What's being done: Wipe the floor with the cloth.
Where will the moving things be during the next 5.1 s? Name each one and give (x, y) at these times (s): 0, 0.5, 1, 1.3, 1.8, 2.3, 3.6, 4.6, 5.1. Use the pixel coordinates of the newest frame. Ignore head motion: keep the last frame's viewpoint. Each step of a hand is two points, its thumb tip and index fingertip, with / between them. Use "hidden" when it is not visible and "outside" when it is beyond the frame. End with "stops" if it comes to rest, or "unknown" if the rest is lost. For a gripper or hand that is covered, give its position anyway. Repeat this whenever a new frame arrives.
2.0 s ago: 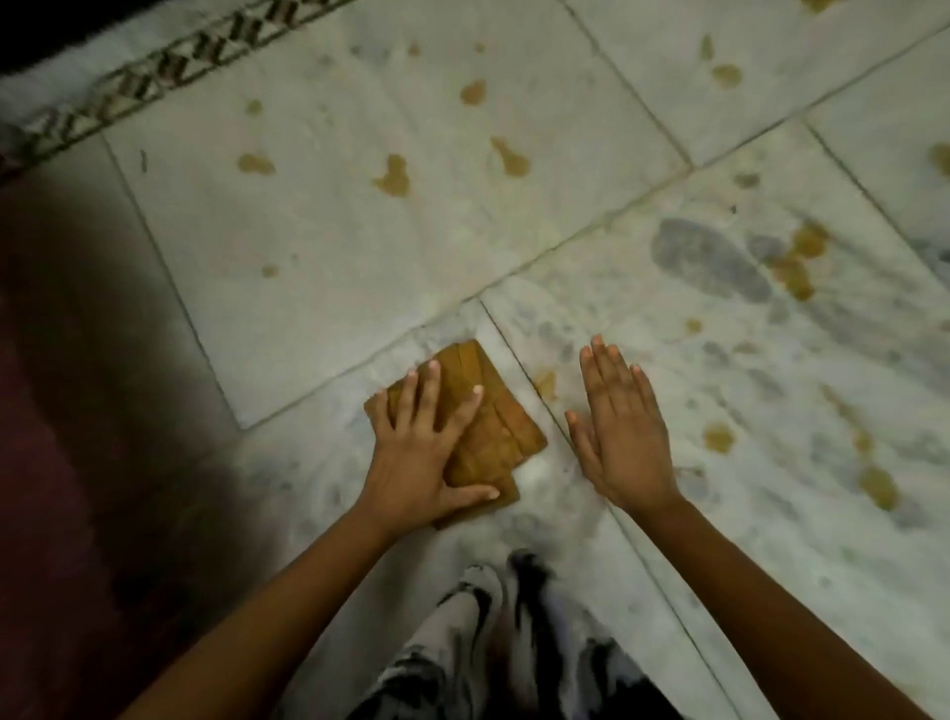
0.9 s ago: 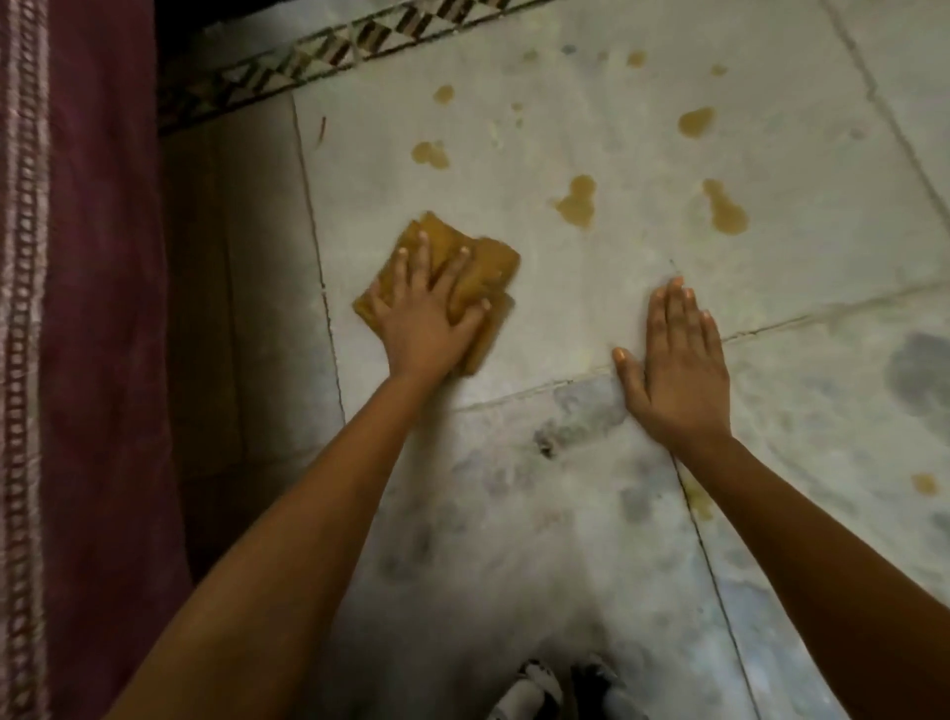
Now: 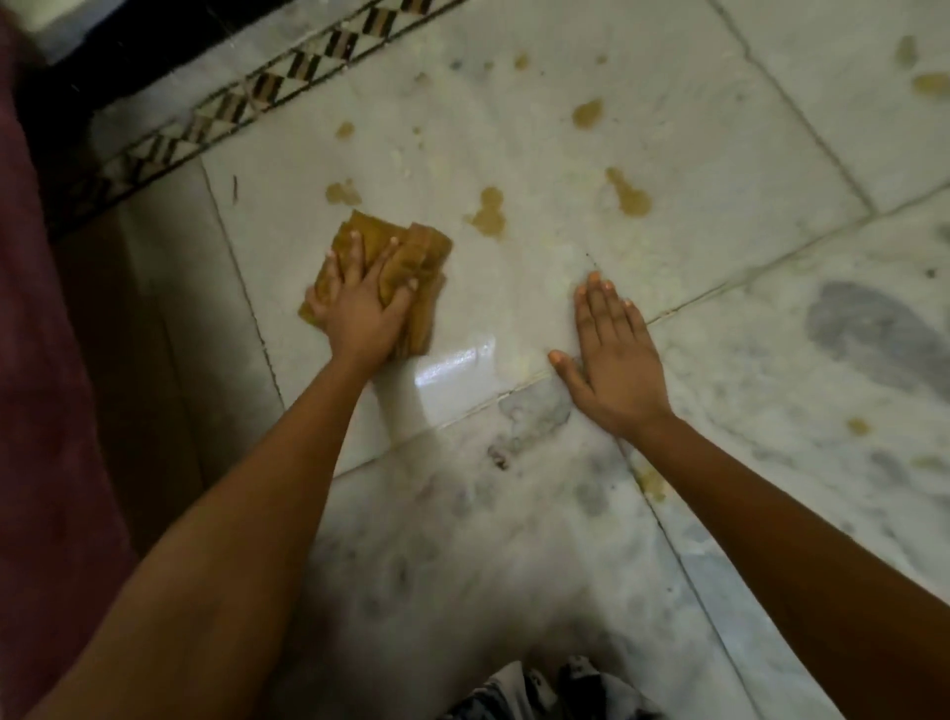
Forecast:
mustard yellow cloth: (380, 282) (464, 296) (468, 291) (571, 179) (583, 169) (481, 190) (376, 187) (309, 184) (378, 209)
left hand: (413, 278)/(391, 239) (483, 319)/(477, 263) (493, 317)/(491, 266) (612, 196)/(596, 151) (630, 185)/(616, 134) (522, 195)/(497, 146) (409, 196)/(392, 155) (336, 186)/(297, 153) (409, 230)/(396, 187)
right hand: (551, 346)/(583, 289) (671, 312)/(701, 254) (671, 311)/(701, 254) (670, 311)/(714, 253) (671, 311)/(725, 255) (672, 311)/(726, 254) (545, 272)/(570, 218) stops

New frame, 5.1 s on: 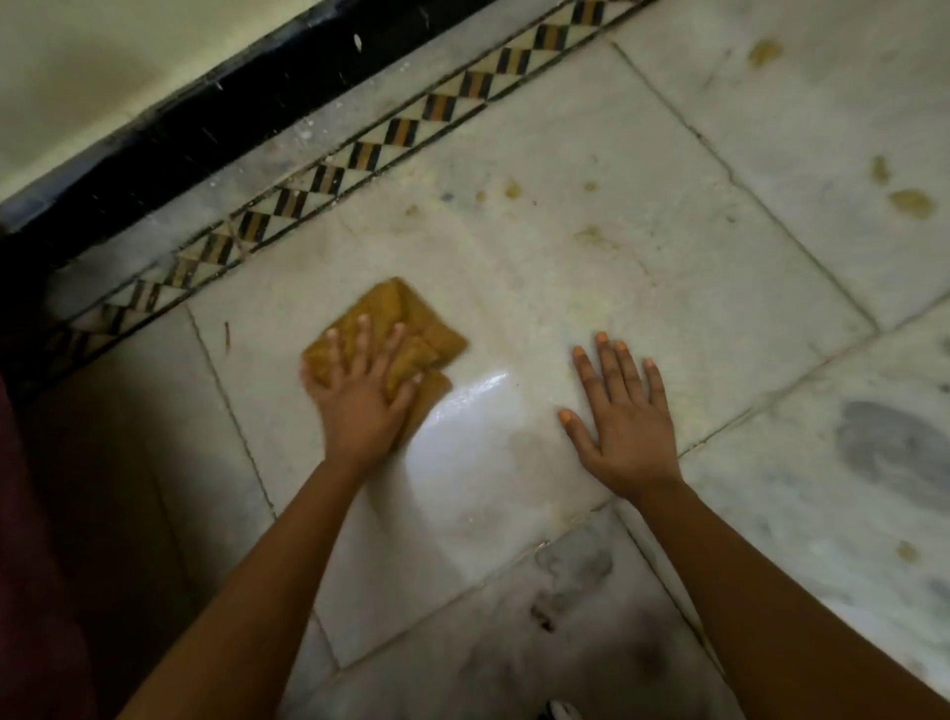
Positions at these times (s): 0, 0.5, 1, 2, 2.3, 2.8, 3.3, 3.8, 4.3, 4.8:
mustard yellow cloth: (384, 355) (485, 246) (518, 187) (587, 178) (576, 266) (586, 331) (712, 318) (748, 288) (674, 241) (740, 211)
left hand: (420, 376)/(399, 326) (518, 274)/(505, 224) (549, 201)/(530, 155) (622, 196)/(604, 147) (596, 289)/(589, 234) (607, 362)/(607, 305) (728, 361)/(740, 307) (775, 331)/(779, 280) (712, 277)/(693, 233) (746, 188)/(759, 178)
right hand: (566, 407)/(583, 349) (654, 349)/(709, 297) (655, 349)/(709, 298) (654, 348)/(709, 299) (655, 345)/(711, 299) (777, 375)/(827, 334) (776, 381)/(826, 337) (773, 383)/(824, 339) (769, 382)/(826, 338) outside

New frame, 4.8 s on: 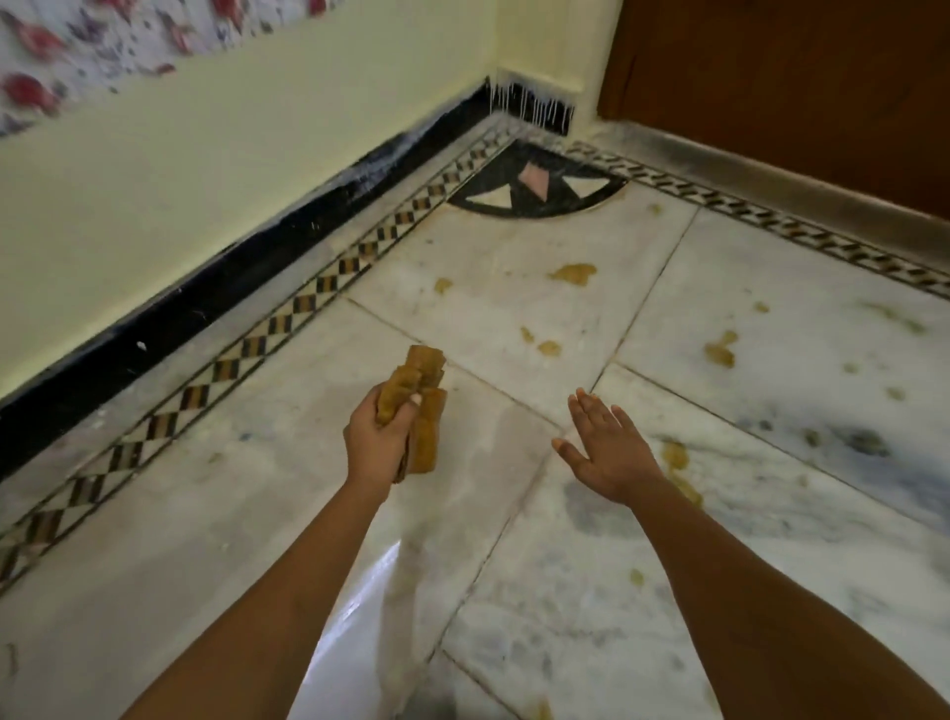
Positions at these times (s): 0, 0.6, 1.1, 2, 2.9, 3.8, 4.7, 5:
mustard yellow cloth: (416, 408) (421, 322) (410, 301) (460, 299) (460, 276) (541, 275) (586, 257) (537, 264)
left hand: (415, 394)/(416, 390) (419, 313)/(411, 309) (442, 295)/(412, 278) (487, 321)/(478, 292) (489, 288)/(477, 261) (556, 290)/(554, 264) (609, 279)/(608, 253) (555, 281)/(555, 254)
right hand: (558, 445)/(572, 390) (558, 378)/(585, 347) (556, 377)/(589, 352) (557, 377)/(590, 351) (603, 347)/(636, 326) (603, 351)/(633, 334) stops

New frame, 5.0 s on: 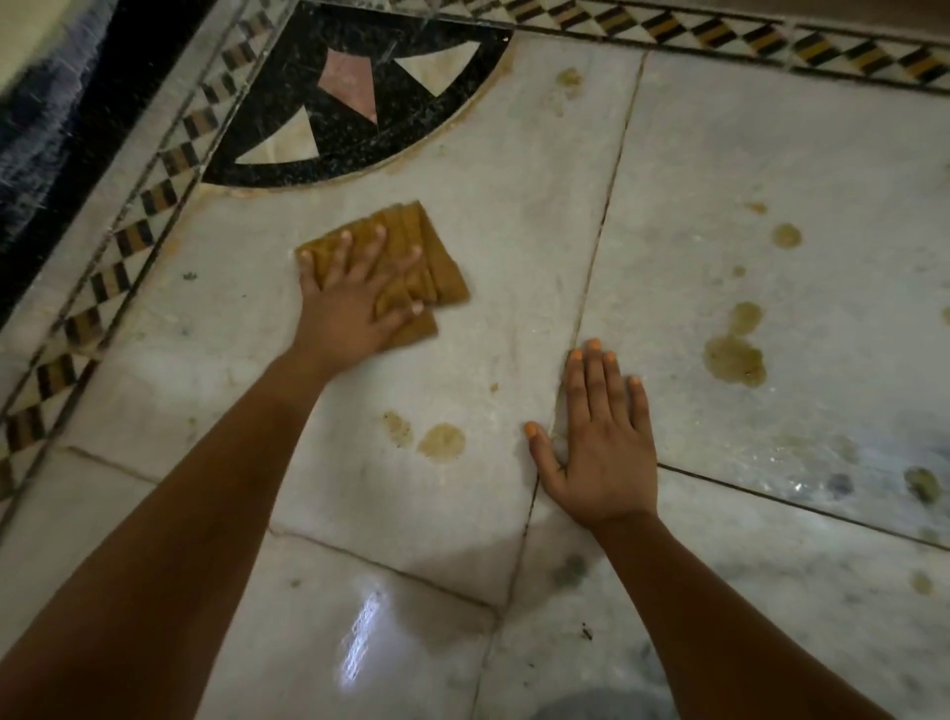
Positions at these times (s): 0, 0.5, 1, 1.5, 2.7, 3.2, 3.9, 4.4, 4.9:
mustard yellow cloth: (383, 273) (375, 407) (340, 486) (387, 487) (546, 93) (533, 80) (602, 182) (544, 194) (460, 271)
left hand: (423, 299)/(412, 239) (408, 451)/(409, 382) (386, 521)/(371, 448) (430, 528)/(421, 444) (587, 95)/(557, 57) (581, 91)/(558, 40) (637, 214)/(635, 162) (582, 224)/(576, 175) (491, 311)/(476, 261)
right hand: (534, 419)/(580, 355) (541, 417)/(583, 351) (542, 423)/(582, 350) (543, 422)/(586, 347) (586, 340)/(630, 288) (588, 341)/(629, 289) (587, 341)/(631, 289) (588, 340)/(632, 286) (592, 347)/(634, 281)

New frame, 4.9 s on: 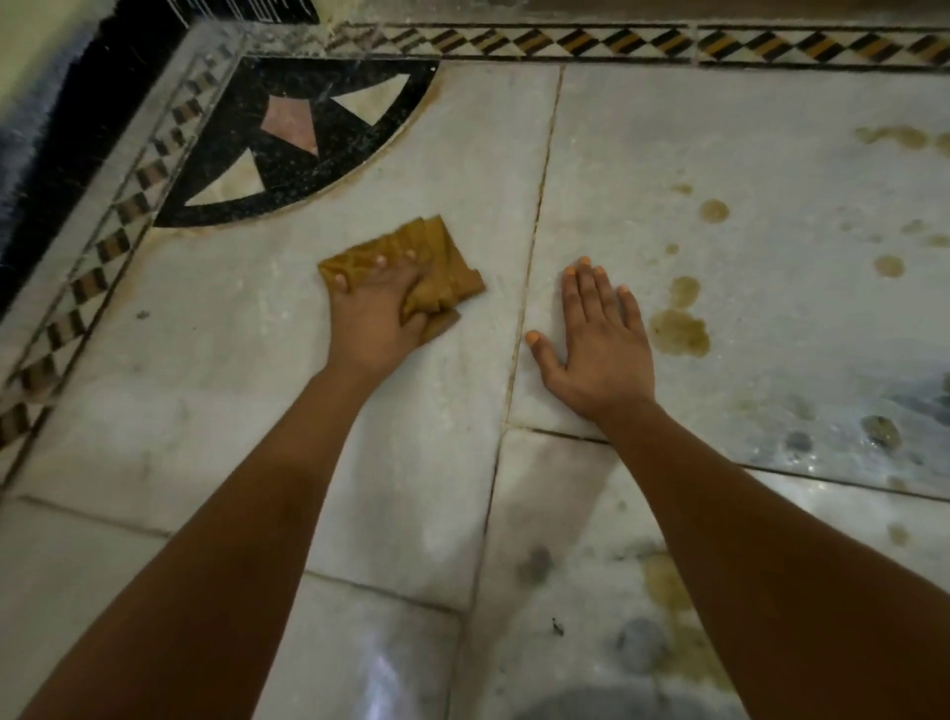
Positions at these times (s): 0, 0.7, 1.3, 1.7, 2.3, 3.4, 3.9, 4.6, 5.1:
mustard yellow cloth: (402, 278) (318, 613) hidden outside hidden outside (657, 305) (594, 338) (632, 328)
left hand: (435, 312)/(419, 268) (309, 553)/(332, 493) unknown
right hand: (535, 334)/(572, 269) (490, 568)/(485, 454) unknown

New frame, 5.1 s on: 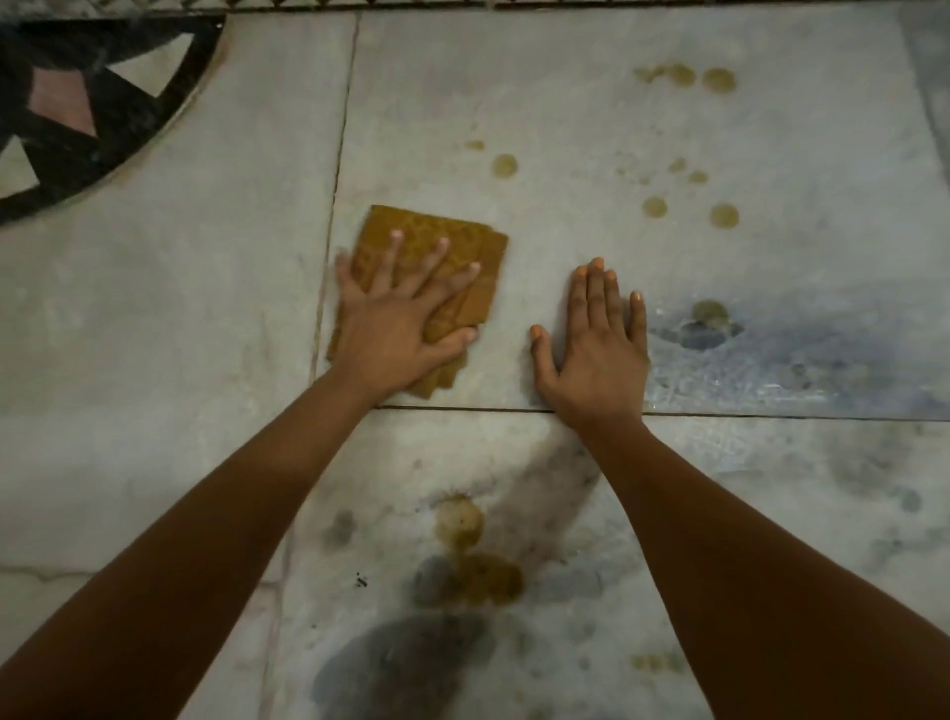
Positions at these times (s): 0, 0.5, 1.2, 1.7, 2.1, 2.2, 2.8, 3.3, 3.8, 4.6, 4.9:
mustard yellow cloth: (419, 295) (406, 303) (411, 190) (447, 272) (449, 253) (460, 220) (544, 181) (639, 209) (702, 80) (569, 253) (638, 239)
left hand: (476, 332)/(473, 260) (457, 339)/(462, 273) (468, 200)/(457, 151) (498, 295)/(507, 238) (506, 263)/(503, 209) (519, 226)/(514, 178) (594, 190)/(586, 156) (662, 261)/(693, 226) (767, 103)/(781, 52) (609, 295)/(605, 247) (704, 260)/(711, 204)
right hand: (538, 326)/(585, 268) (540, 325)/(586, 267) (538, 324)/(586, 269) (581, 328)/(613, 275) (756, 298)/(801, 251) (757, 297)/(805, 250) (760, 295)/(806, 249) (762, 294)/(804, 248) (761, 292)/(804, 248) (767, 295)/(802, 250) (771, 297)/(799, 252)

